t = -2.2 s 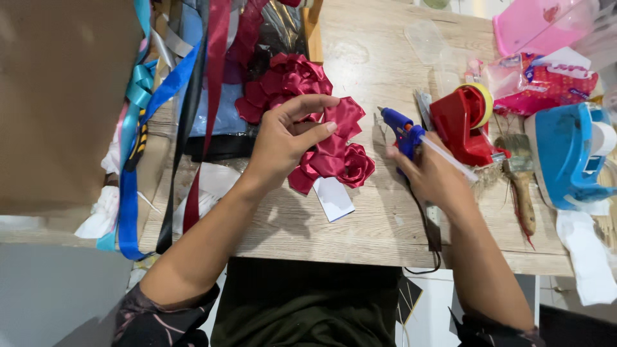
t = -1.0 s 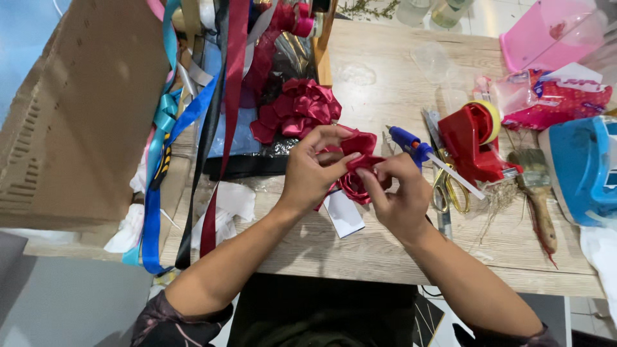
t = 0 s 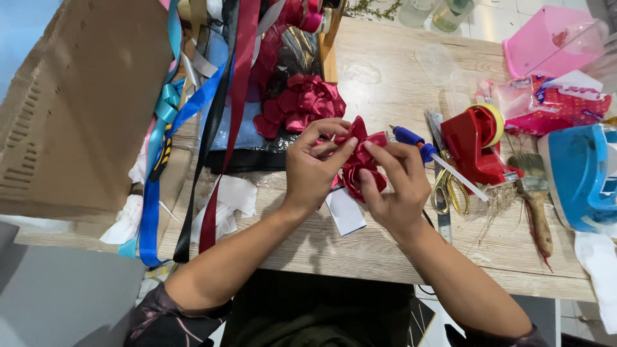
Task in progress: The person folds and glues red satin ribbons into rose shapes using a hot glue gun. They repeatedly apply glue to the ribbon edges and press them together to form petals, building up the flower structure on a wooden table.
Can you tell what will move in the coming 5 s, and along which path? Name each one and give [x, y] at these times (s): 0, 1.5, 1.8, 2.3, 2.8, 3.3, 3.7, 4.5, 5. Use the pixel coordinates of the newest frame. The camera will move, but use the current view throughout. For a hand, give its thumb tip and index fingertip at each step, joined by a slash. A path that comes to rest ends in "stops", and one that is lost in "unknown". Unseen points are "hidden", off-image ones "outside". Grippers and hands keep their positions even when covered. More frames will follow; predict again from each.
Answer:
red satin ribbon petal: [361, 143] [350, 142] [351, 141] [363, 146] [370, 147] [375, 150] [372, 166] [379, 181] [378, 184]
left hand: [354, 138]/[346, 131] [346, 133]/[335, 130] [351, 137]/[339, 127] [355, 147]/[357, 133] [361, 153]/[366, 139] [365, 157]/[372, 145] [366, 160]/[369, 150] [374, 177]/[376, 164] [381, 179]/[378, 168]
right hand: [364, 163]/[367, 143] [364, 156]/[366, 157] [358, 154]/[365, 146] [379, 148]/[375, 144] [381, 152]/[373, 151] [384, 152]/[372, 155] [413, 156]/[412, 146] [386, 174]/[392, 162] [380, 176]/[388, 168]

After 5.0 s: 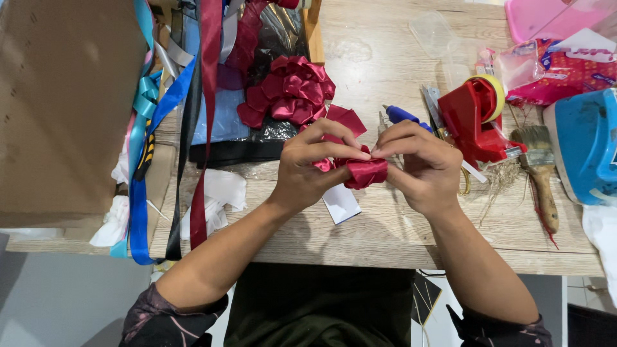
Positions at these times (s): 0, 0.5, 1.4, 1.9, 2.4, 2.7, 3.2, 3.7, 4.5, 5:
red satin ribbon petal: [366, 171] [364, 168] [369, 169] [367, 160] [357, 138] [344, 136] [359, 148] [365, 156] [352, 155] hidden
left hand: [370, 166]/[365, 154] [364, 160]/[364, 152] [362, 158]/[361, 144] [354, 149]/[346, 123] [360, 145]/[355, 140] [358, 147]/[346, 142] [365, 162]/[357, 156] [339, 135]/[338, 131] [350, 172]/[336, 165] [339, 144]/[329, 134]
right hand: [369, 162]/[378, 153] [372, 159]/[379, 153] [370, 157]/[378, 151] [375, 146]/[380, 146] [371, 145]/[367, 149] [383, 139]/[380, 134] [370, 148]/[375, 138] [377, 154]/[370, 141] [364, 158]/[361, 149] [368, 145]/[368, 140]

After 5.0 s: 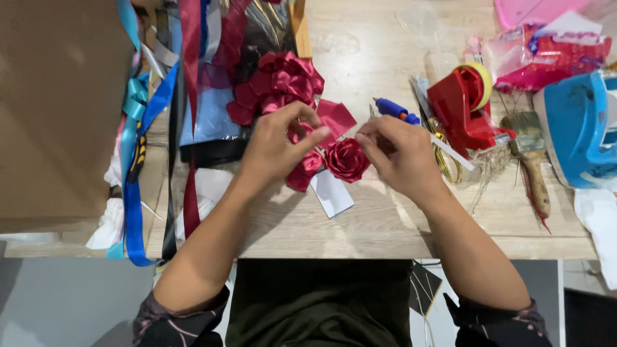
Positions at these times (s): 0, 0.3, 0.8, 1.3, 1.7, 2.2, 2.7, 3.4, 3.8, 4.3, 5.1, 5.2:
blue hot glue gun: [397, 112] [397, 112] [397, 112] [397, 112] [397, 112] [397, 112] [397, 112] [397, 112] [404, 99] [400, 126] stops
red satin ribbon petal: [300, 133] [300, 133] hidden hidden hidden hidden [299, 134] [314, 111] [308, 122] [321, 123] stops
left hand: [329, 138]/[319, 129] [292, 108]/[288, 109] [332, 153]/[334, 137] [335, 150]/[335, 141] [338, 162]/[339, 147] [313, 129]/[310, 121] [301, 134]/[297, 119] [310, 111]/[306, 101] [310, 111]/[315, 98] [334, 133]/[334, 111] [328, 128]/[328, 104] [325, 127]/[325, 101]
right hand: [358, 138]/[357, 132] [354, 144]/[351, 139] [351, 156]/[346, 142] [351, 161]/[348, 145] [340, 173]/[341, 165] [350, 156]/[348, 152] [345, 160]/[345, 162] [389, 169]/[419, 162] [389, 117]/[397, 122] [386, 135]/[391, 155] [385, 138]/[394, 148] [384, 139]/[393, 149]

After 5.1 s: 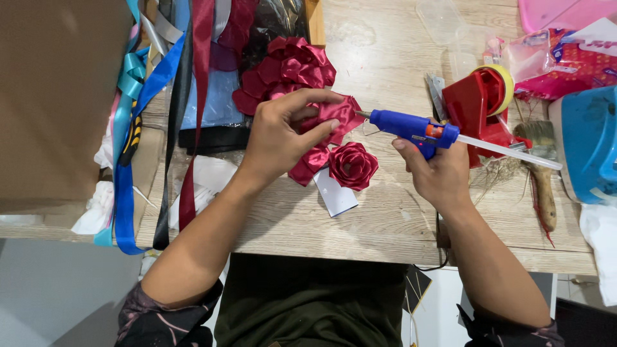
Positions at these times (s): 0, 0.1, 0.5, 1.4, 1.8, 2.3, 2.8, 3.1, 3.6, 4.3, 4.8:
blue hot glue gun: [416, 130] [417, 130] [407, 113] [401, 113] stops
red satin ribbon petal: [334, 117] [334, 116] [335, 109] [345, 121] [351, 124] [357, 129] [353, 129] [355, 134] [360, 143] [359, 158] [363, 160]
left hand: [339, 123]/[342, 97] [337, 122]/[339, 93] [333, 113]/[336, 87] [346, 131]/[336, 75] [352, 132]/[349, 97] [360, 138]/[362, 113] [354, 132]/[358, 111] [360, 142]/[363, 120] [355, 142]/[360, 127] [353, 149]/[361, 146] [355, 152]/[362, 149]
right hand: [397, 138]/[405, 149] [396, 139]/[403, 150] [396, 124]/[403, 130] [362, 152]/[345, 141] [368, 139]/[370, 139] [359, 140]/[368, 133] [365, 142]/[363, 136] [373, 139]/[367, 134] [375, 136]/[368, 139] [384, 155]/[380, 132] [383, 154]/[377, 139]

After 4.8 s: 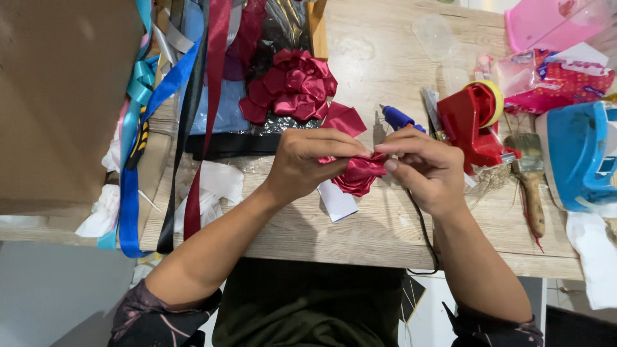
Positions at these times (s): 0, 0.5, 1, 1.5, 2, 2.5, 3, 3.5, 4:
red satin ribbon petal: [367, 167] [365, 168] [367, 168] [369, 166] [377, 151] [358, 137] [365, 136] [364, 141] [376, 135]
left hand: [361, 158]/[367, 156] [363, 160]/[368, 157] [373, 170]/[373, 151] [370, 164]/[362, 138] [340, 131]/[341, 130] [357, 144]/[354, 138] [367, 150]/[357, 140] [371, 153]/[365, 140] [359, 155]/[356, 137]
right hand: [385, 161]/[379, 147] [376, 173]/[377, 151] [379, 160]/[382, 154] [377, 157]/[383, 152] [394, 147]/[397, 151] [379, 151]/[379, 151] [379, 147]/[382, 143] [373, 150]/[376, 143] [391, 144]/[386, 140]

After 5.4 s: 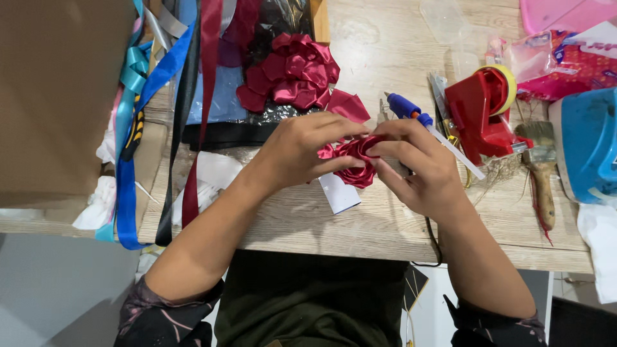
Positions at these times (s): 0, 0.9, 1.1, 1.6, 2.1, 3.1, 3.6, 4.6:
blue hot glue gun: [409, 110] [409, 110] [409, 110] [409, 110] [409, 110] [409, 110] [409, 110] [423, 107]
red satin ribbon petal: [326, 154] [326, 154] [326, 154] [326, 154] [326, 154] [312, 160] [306, 117] [322, 111]
left hand: [360, 164]/[369, 130] [353, 165]/[350, 148] [356, 159]/[350, 155] [355, 151]/[353, 148] [345, 188]/[367, 121] [319, 146]/[316, 136] [321, 125]/[318, 123] [332, 111]/[338, 92]
right hand: [371, 157]/[366, 152] [371, 166]/[367, 160] [367, 166]/[362, 159] [370, 166]/[367, 156] [370, 161]/[370, 149] [375, 159]/[380, 162] [385, 206]/[399, 209] [414, 123]/[416, 128]

